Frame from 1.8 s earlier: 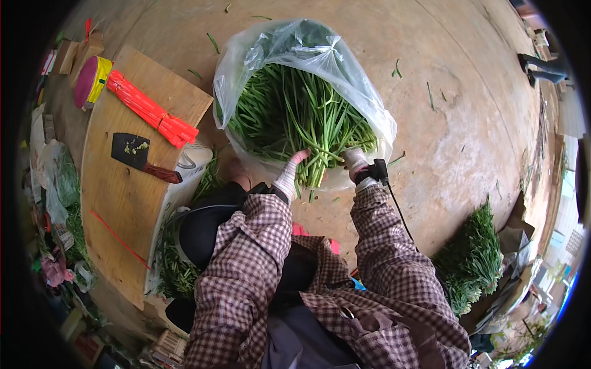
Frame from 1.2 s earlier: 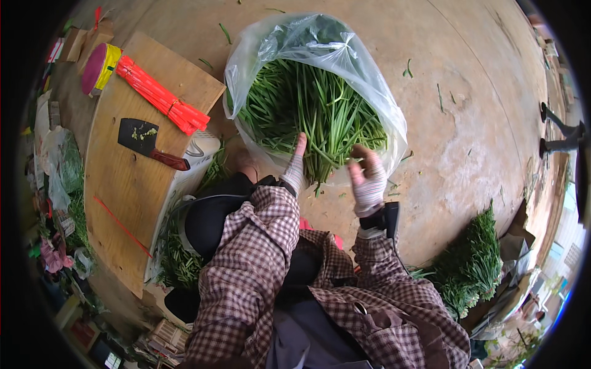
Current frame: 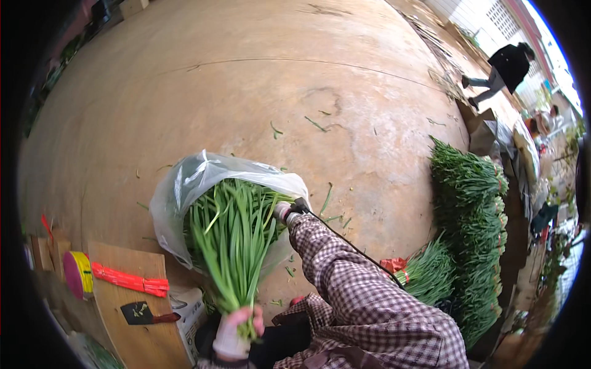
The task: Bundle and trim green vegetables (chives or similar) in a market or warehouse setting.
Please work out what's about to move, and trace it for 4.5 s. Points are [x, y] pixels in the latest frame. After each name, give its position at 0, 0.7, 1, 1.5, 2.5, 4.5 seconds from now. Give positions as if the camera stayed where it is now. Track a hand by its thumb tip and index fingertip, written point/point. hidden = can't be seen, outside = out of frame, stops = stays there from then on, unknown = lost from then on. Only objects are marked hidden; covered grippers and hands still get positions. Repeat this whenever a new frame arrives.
bunch of green chives: [233, 263] [154, 308] [143, 352] hidden outside hidden
left hand: [249, 309]/[254, 307] outside outside unknown
right hand: [273, 220]/[275, 215] outside/[192, 357] [167, 364]/[139, 355] outside outside outside

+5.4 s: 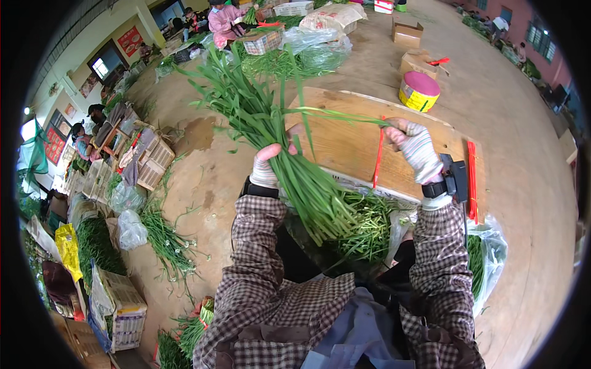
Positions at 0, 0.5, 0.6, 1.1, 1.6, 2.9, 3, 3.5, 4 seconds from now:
bunch of green chives: [277, 148] [247, 151] [240, 146] [265, 151] [340, 114] [285, 104] [276, 106] [256, 111] [242, 125]
thin wilted chive leaf: [340, 115] [409, 149] [402, 160] hidden hidden hidden hidden hidden hidden
single green chive leaf: hidden hidden hidden hidden hidden hidden hidden [315, 113] [412, 163]
left hand: [277, 142]/[288, 134] [236, 135]/[238, 111] [229, 130]/[230, 107] [261, 143]/[267, 116] [355, 120]/[344, 98] [267, 56]/[270, 62] [255, 62]/[259, 67] [238, 70]/[243, 76] [211, 86]/[221, 90]
right hand: [388, 128]/[384, 122] [433, 147]/[428, 138] [425, 159]/[420, 149] [317, 181]/[329, 128] [339, 169]/[334, 135] [365, 159]/[357, 158] [388, 168]/[379, 164] [353, 154]/[355, 153] [380, 174]/[371, 178]

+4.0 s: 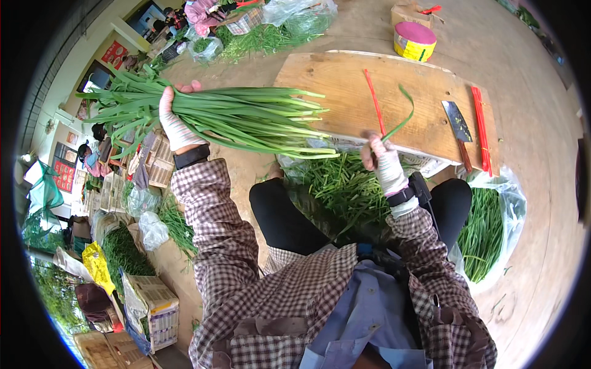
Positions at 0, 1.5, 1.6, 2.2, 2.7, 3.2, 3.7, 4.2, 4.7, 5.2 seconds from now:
bunch of green chives: [208, 113] [228, 102] [226, 110] [216, 173] [239, 150] [249, 150] [252, 152] [252, 151] [209, 163] [193, 168]
left hand: [167, 86]/[180, 85] [174, 90]/[185, 88] [167, 98]/[177, 96] [161, 170]/[155, 151] [190, 138]/[191, 123] [202, 142]/[201, 127] [209, 138]/[209, 126] [216, 136]/[214, 120] [173, 155]/[169, 139] [138, 170]/[134, 156]
right hand: [370, 134]/[361, 139] [321, 141]/[315, 139] [330, 160]/[326, 155] [346, 169]/[341, 157] [327, 155]/[333, 145] [324, 160]/[329, 141] [333, 153]/[331, 150] [321, 158]/[322, 151] [363, 184]/[361, 184] [304, 156]/[299, 134]

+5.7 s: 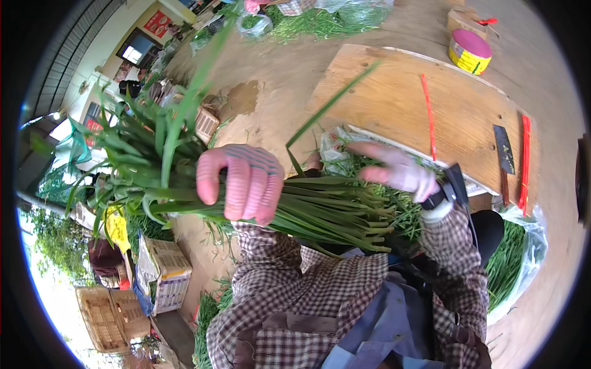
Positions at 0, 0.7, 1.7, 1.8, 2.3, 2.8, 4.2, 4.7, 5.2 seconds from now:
bunch of green chives: [235, 189] [491, 54] [510, 92] [514, 95] [512, 116] [514, 114] [525, 108] [484, 112] [463, 129]
left hand: [204, 194]/[209, 195] [512, 81]/[492, 39] [426, 104]/[426, 78] [372, 80]/[379, 70] [456, 180]/[476, 139] [464, 159]/[475, 140] [390, 166]/[387, 145] [477, 162]/[479, 138] [457, 154]/[467, 163]
right hand: [367, 178]/[356, 145] [466, 85]/[461, 59] [511, 59]/[504, 59] [516, 61]/[507, 59] [520, 77]/[509, 75] [518, 76]/[509, 74] [543, 67]/[530, 58] [488, 76]/[485, 81] [494, 142]/[496, 144]

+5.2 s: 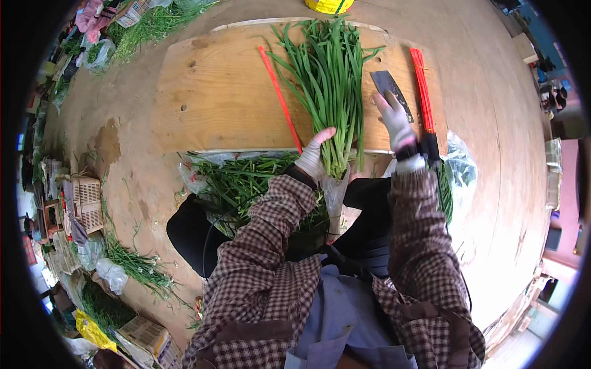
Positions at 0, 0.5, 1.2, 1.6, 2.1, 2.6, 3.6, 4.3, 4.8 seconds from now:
bunch of green chives: [331, 94] [326, 96] [328, 90] [344, 77] [353, 49] [183, 59] [205, 94] [205, 104] [204, 106]
single red twist tie: [280, 99] [280, 99] [280, 99] [280, 99] [266, 97] [237, 111] [242, 116] stops
left hand: [331, 127]/[347, 129] [335, 125]/[336, 125] [342, 119]/[349, 123] [354, 143]/[343, 133] [291, 124]/[283, 105] [250, 125]/[249, 106] [239, 109]/[241, 78] stops
right hand: [375, 94]/[378, 92] [339, 141]/[341, 143] [345, 139]/[357, 121] [330, 130]/[339, 113] [369, 84]/[356, 76] [236, 87]/[223, 62] [288, 114]/[282, 74] [239, 157]/[228, 144] [246, 159]/[238, 139]

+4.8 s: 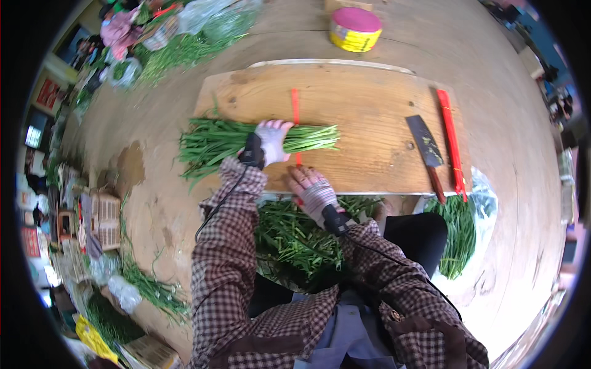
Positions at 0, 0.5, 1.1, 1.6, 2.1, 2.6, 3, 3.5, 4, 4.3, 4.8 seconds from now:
bunch of green chives: [254, 141] [276, 133] [269, 138] stops
bunch of green chives: hidden hidden hidden [434, 244] [434, 244] [430, 241] [438, 241] [462, 226] [438, 222] [441, 224] [440, 228]
left hand: [288, 150]/[290, 120] [266, 156]/[278, 105] [252, 137]/[261, 103] [247, 146]/[250, 115] [258, 138]/[264, 107] [242, 143]/[235, 112] [264, 128]/[264, 95] [474, 249]/[453, 247] [447, 235]/[442, 241] [447, 245]/[443, 245] [448, 244]/[446, 244]
right hand: [296, 196]/[290, 177] [457, 243]/[467, 236] [465, 267]/[465, 265] [439, 265]/[451, 268] [444, 262]/[463, 258] [440, 264]/[458, 259] [449, 269]/[463, 261] [461, 250]/[466, 244] [447, 262]/[457, 256] [442, 253]/[455, 257] [446, 256]/[446, 253]

